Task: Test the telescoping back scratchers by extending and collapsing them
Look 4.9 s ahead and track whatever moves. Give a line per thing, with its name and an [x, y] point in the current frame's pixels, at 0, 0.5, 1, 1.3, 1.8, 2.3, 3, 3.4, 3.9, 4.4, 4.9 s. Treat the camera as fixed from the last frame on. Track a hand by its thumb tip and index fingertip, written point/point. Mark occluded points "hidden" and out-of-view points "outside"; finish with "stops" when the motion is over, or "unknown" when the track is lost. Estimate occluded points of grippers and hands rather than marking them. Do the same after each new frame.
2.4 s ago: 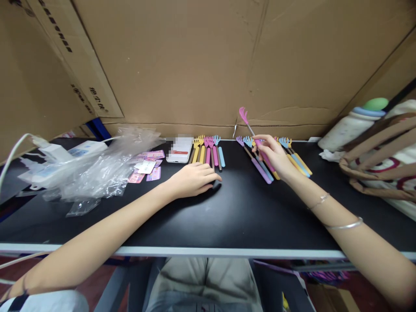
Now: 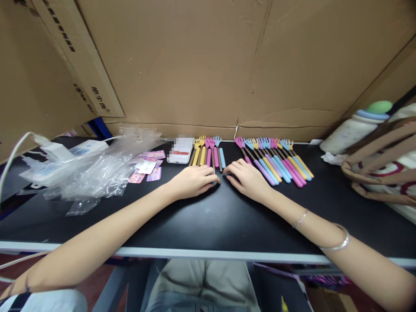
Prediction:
metal back scratcher with blue claw: [219, 155] [219, 155] [219, 155] [219, 155] [228, 155] [231, 157] [223, 134] [208, 165] [203, 172] [202, 169] [198, 166]
light blue handle grip: [222, 158] [222, 158] [222, 159] [223, 159] [230, 161] [236, 164] [240, 144] [227, 160] [229, 165] [255, 167] [249, 172]
left hand: [212, 184]/[216, 182] [213, 183]/[218, 182] [212, 183]/[218, 182] [212, 183]/[218, 182] [212, 183]/[217, 182] [210, 180]/[216, 182] [212, 180]/[216, 183] [211, 165]/[212, 167] [214, 175]/[211, 170] [209, 170]/[207, 168] [205, 167]/[203, 164]
right hand: [228, 175]/[226, 175] [223, 151]/[220, 153] [221, 154]/[221, 155] [221, 158]/[220, 156] [223, 158]/[227, 155] [230, 161]/[228, 154] [235, 145]/[230, 143] [227, 167]/[224, 168] [225, 171]/[231, 167] [248, 172]/[251, 172] [245, 176]/[243, 175]

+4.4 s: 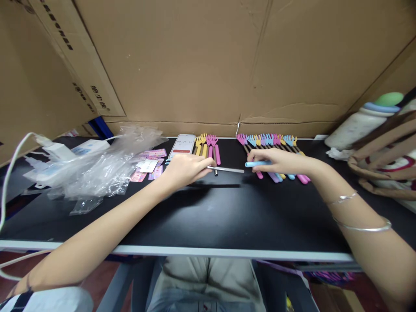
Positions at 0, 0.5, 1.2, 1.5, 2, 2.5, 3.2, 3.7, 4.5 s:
metal back scratcher with blue claw: [204, 166] [200, 163] [199, 161] [199, 160] [199, 156] [200, 157] [198, 154] [202, 158] [201, 159]
light blue handle grip: [258, 164] [252, 169] [251, 164] [248, 160] [246, 158] [245, 164] [245, 154] [246, 167] [244, 156]
left hand: [211, 168]/[208, 165] [207, 164]/[205, 161] [205, 163]/[203, 160] [205, 161]/[204, 158] [204, 157]/[204, 154] [202, 158]/[209, 154] [202, 156]/[204, 150] [202, 160]/[208, 155] [206, 161]/[204, 159]
right hand: [251, 169]/[253, 169] [247, 173]/[246, 172] [246, 167]/[244, 164] [243, 163]/[242, 160] [240, 158]/[238, 160] [239, 163]/[238, 169] [244, 157]/[245, 155] [245, 170]/[247, 178] [239, 158]/[240, 156]

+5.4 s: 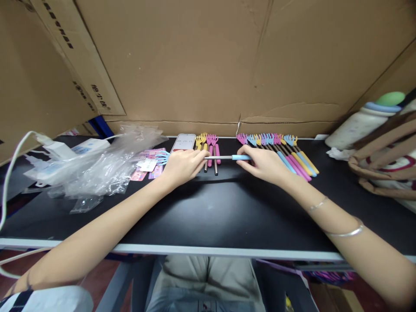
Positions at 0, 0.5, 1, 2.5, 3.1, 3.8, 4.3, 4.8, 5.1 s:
metal back scratcher with blue claw: [202, 158] [203, 160] [203, 159] [204, 160] [204, 160] [204, 162] [204, 159] [205, 162] [206, 166]
light blue handle grip: [244, 158] [244, 163] [244, 160] [244, 160] [244, 160] [242, 167] [244, 160] [244, 163] [243, 173]
left hand: [206, 159]/[204, 158] [207, 162]/[210, 159] [208, 162]/[209, 158] [209, 162]/[212, 157] [209, 161]/[211, 157] [208, 163]/[214, 160] [210, 162]/[212, 156] [210, 164]/[214, 159] [212, 168]/[215, 164]
right hand: [238, 161]/[239, 158] [237, 164]/[237, 166] [236, 161]/[237, 160] [236, 162]/[236, 159] [237, 160]/[236, 159] [237, 165]/[240, 173] [235, 162]/[240, 154] [237, 167]/[240, 165] [237, 174]/[240, 178]

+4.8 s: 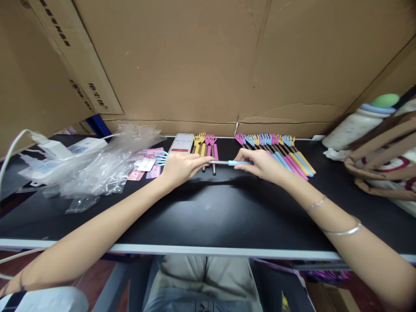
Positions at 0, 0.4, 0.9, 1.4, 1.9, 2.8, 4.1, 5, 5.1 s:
light blue handle grip: [241, 163] [241, 173] [242, 161] [241, 165] [239, 163] [242, 171] [241, 167] [239, 162] [240, 168]
right hand: [234, 166]/[237, 165] [234, 174]/[238, 178] [234, 163]/[240, 160] [236, 166]/[240, 168] [233, 162]/[235, 165] [235, 160]/[243, 172] [236, 157]/[239, 168] [234, 160]/[235, 163] [234, 164]/[236, 173]

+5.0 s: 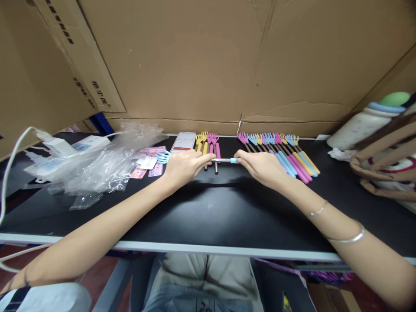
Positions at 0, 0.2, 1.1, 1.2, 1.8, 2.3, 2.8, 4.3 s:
right hand: [237, 159]/[238, 163] [237, 163]/[239, 172] [236, 162]/[236, 160] [235, 162]/[236, 161] [233, 166]/[236, 163] stops

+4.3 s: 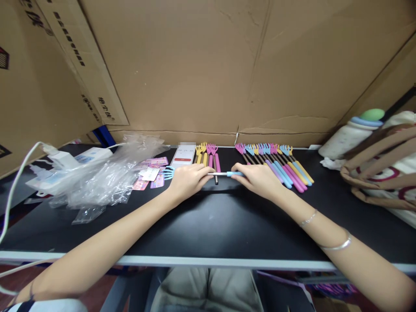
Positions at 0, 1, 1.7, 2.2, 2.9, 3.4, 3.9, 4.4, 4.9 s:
right hand: [232, 176]/[235, 173] [234, 178]/[236, 177] [236, 177]/[237, 175] [235, 177]/[236, 176] [230, 178]/[231, 175] [230, 179]/[231, 175] [231, 179]/[233, 176] [232, 184]/[233, 180] [230, 183]/[232, 180]

